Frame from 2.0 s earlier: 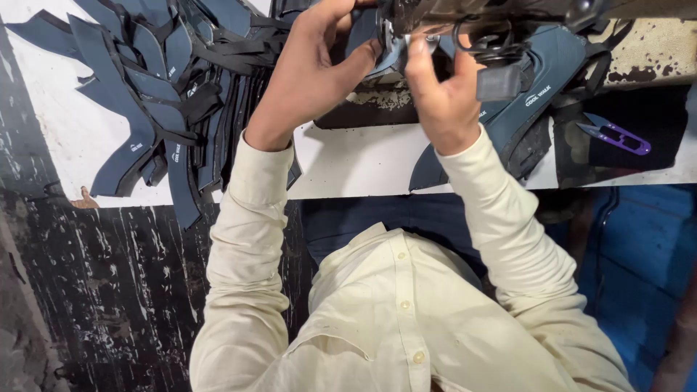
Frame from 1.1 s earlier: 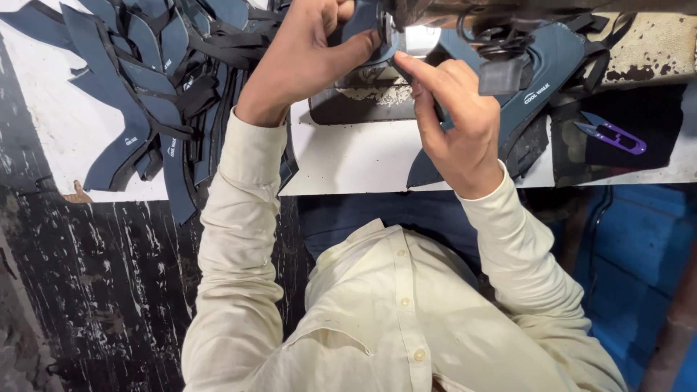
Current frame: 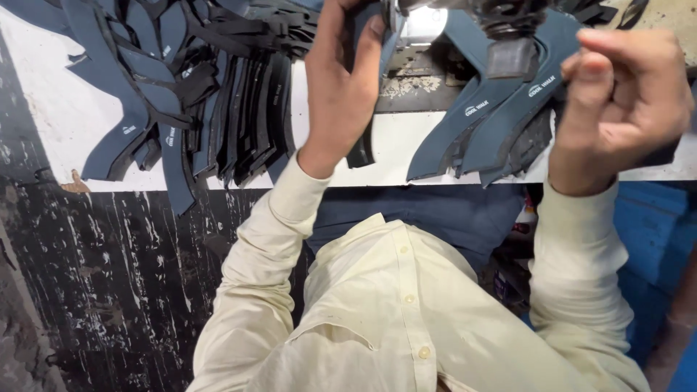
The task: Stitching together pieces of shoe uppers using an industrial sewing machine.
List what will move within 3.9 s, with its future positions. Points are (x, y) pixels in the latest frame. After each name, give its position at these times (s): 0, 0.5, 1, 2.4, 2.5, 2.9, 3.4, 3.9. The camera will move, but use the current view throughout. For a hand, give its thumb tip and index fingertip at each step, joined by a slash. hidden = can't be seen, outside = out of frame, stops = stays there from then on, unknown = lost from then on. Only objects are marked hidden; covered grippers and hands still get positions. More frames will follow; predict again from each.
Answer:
blue-grey shoe upper piece: (376, 46) (390, 41) (378, 32) (386, 51) (384, 54) (383, 51) (381, 47) (376, 39)
left hand: (377, 26)/(374, 12) (389, 20)/(388, 7) (376, 16)/(371, 7) (380, 50)/outside (377, 55)/outside (385, 43)/(364, 36) (382, 37)/(346, 36) (375, 23)/(347, 46)
right hand: (579, 55)/(578, 42) (425, 22)/(431, 4) (447, 37)/(457, 26) (468, 54)/(490, 54) (468, 54)/(490, 56) (415, 47)/(423, 44) (415, 49)/(422, 48) (421, 65)/(411, 46)

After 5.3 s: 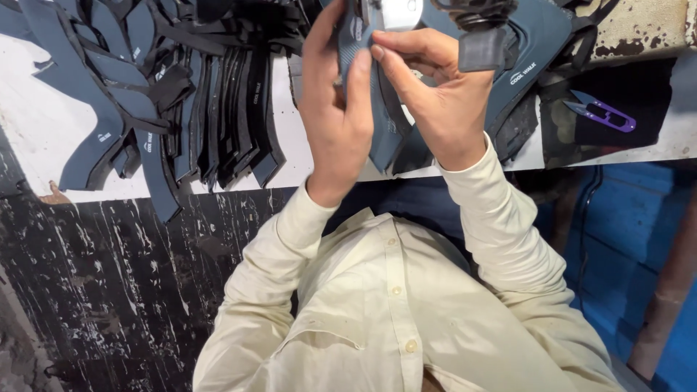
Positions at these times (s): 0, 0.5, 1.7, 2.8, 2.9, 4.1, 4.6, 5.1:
blue-grey shoe upper piece: (365, 60) (356, 48) (354, 27) hidden hidden hidden hidden hidden
blue-grey shoe upper piece: (534, 46) (534, 46) (405, 127) (366, 107) (359, 97) (370, 19) (354, 28) (364, 15)
left hand: (361, 56)/(349, 21) (357, 94)/(321, 40) (382, 145)/(356, 89) (364, 127)/(330, 65) (355, 123)/(329, 69) (368, 23)/outside (351, 18)/(351, 0) (363, 21)/outside
right hand: (381, 54)/(380, 33) (382, 56)/(380, 35) (390, 171)/(420, 131) (387, 61)/(384, 41) (386, 61)/(383, 41) (560, 55)/(539, 43) outside (676, 158)/outside

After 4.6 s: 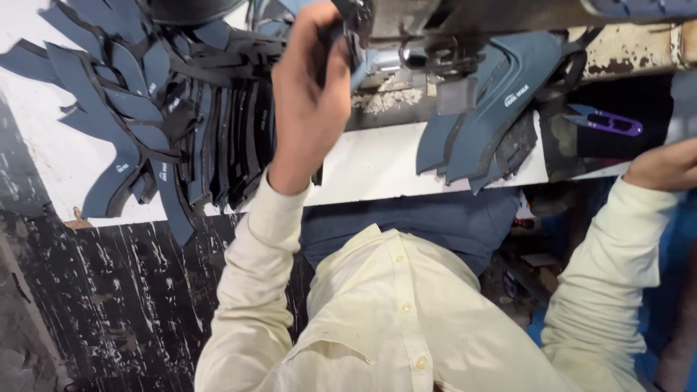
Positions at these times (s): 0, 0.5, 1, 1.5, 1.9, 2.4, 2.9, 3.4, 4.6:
blue-grey shoe upper piece: (343, 54) (352, 42) (356, 68) (363, 116) (359, 90) (348, 60) (334, 48) (322, 62) hidden
blue-grey shoe upper piece: (525, 71) (525, 71) (525, 71) (525, 71) (525, 71) (525, 71) (502, 63) (370, 148) (347, 94)
left hand: (343, 44)/(342, 28) (355, 45)/(357, 14) (360, 57)/(358, 56) (350, 74)/(343, 47) (371, 151)/(334, 102) (342, 88)/(317, 38) (324, 72)/(327, 36) (362, 145)/(333, 99) (340, 101)/(320, 47)
right hand: outside (674, 165)/outside (430, 94)/(425, 76) (373, 85)/(373, 68) (378, 80)/(377, 64) (379, 81)/(377, 63) (498, 51)/(515, 28) (399, 162)/(418, 128) (377, 85)/(375, 67)

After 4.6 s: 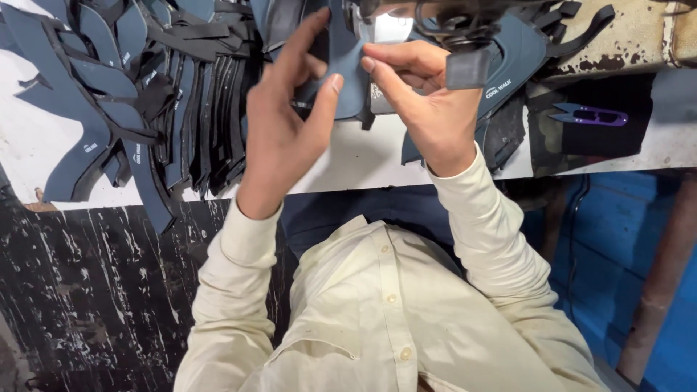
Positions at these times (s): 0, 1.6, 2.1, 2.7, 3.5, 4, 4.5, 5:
blue-grey shoe upper piece: (344, 71) (348, 46) (358, 74) (352, 89) (354, 56) (334, 14) hidden hidden
blue-grey shoe upper piece: (514, 60) (514, 60) (514, 60) (514, 60) (510, 62) (470, 150) (382, 148) (366, 126)
left hand: (334, 83)/(315, 21) (351, 50)/(351, 5) (362, 58)/(358, 46) (356, 99)/(328, 58) (348, 94)/(319, 27) (353, 98)/(352, 44) (366, 125)/(349, 81) (357, 111)/(327, 54)
right hand: (373, 68)/(371, 48) (679, 153)/(662, 121) (464, 114)/(459, 92) (371, 76)/(371, 58) (506, 56)/(533, 33) (451, 165)/(496, 141) (390, 97)/(395, 68) (383, 81)/(377, 63)

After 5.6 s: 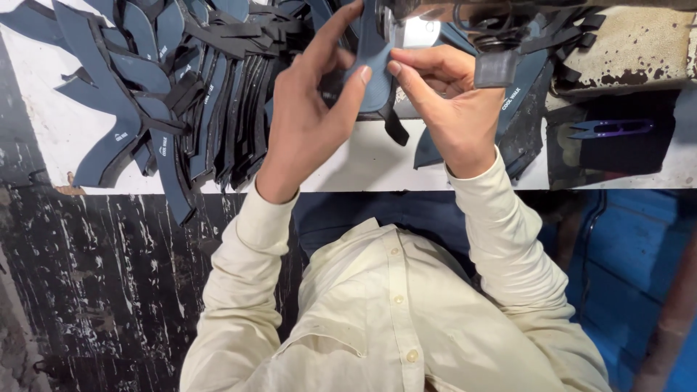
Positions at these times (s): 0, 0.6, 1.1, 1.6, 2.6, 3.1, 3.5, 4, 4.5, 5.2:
blue-grey shoe upper piece: (370, 68) (378, 29) (358, 8) (364, 37) (364, 86) (373, 68) (365, 35) (365, 20) hidden hidden
blue-grey shoe upper piece: (523, 78) (523, 78) (523, 78) (523, 78) (523, 78) (523, 78) (531, 70) (410, 129) (385, 126) (372, 96)
left hand: (361, 73)/(350, 8) (376, 24)/outside (361, 14)/outside (369, 40)/(365, 5) (372, 78)/(363, 41) (376, 122)/(345, 69) (358, 68)/(335, 11) (389, 120)/(370, 70) (371, 87)/(351, 40) (363, 122)/(341, 63)
right hand: (400, 68)/(398, 52) (424, 61)/(421, 47) unknown

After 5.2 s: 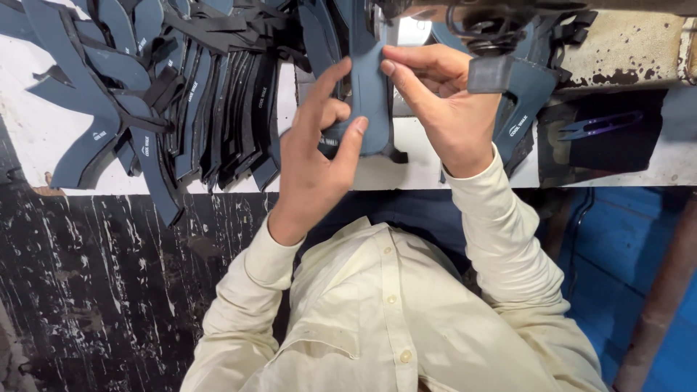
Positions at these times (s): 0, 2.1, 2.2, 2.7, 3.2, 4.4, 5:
blue-grey shoe upper piece: (370, 98) (361, 31) (363, 27) (373, 78) (367, 73) (356, 14) hidden
blue-grey shoe upper piece: (528, 96) (528, 96) (528, 96) (528, 96) (528, 96) (427, 139) (390, 124)
left hand: (359, 123)/(337, 62) (367, 37)/(367, 5) (373, 39)/(385, 1) (379, 63)/(380, 35) (376, 111)/(339, 63) (359, 100)/(362, 53) (368, 87)/(354, 41)
right hand: (393, 67)/(391, 48) outside (641, 172)/(677, 131) (408, 80)/(411, 57) (395, 73)/(392, 53) (405, 168)/(448, 137) (400, 76)/(400, 54)

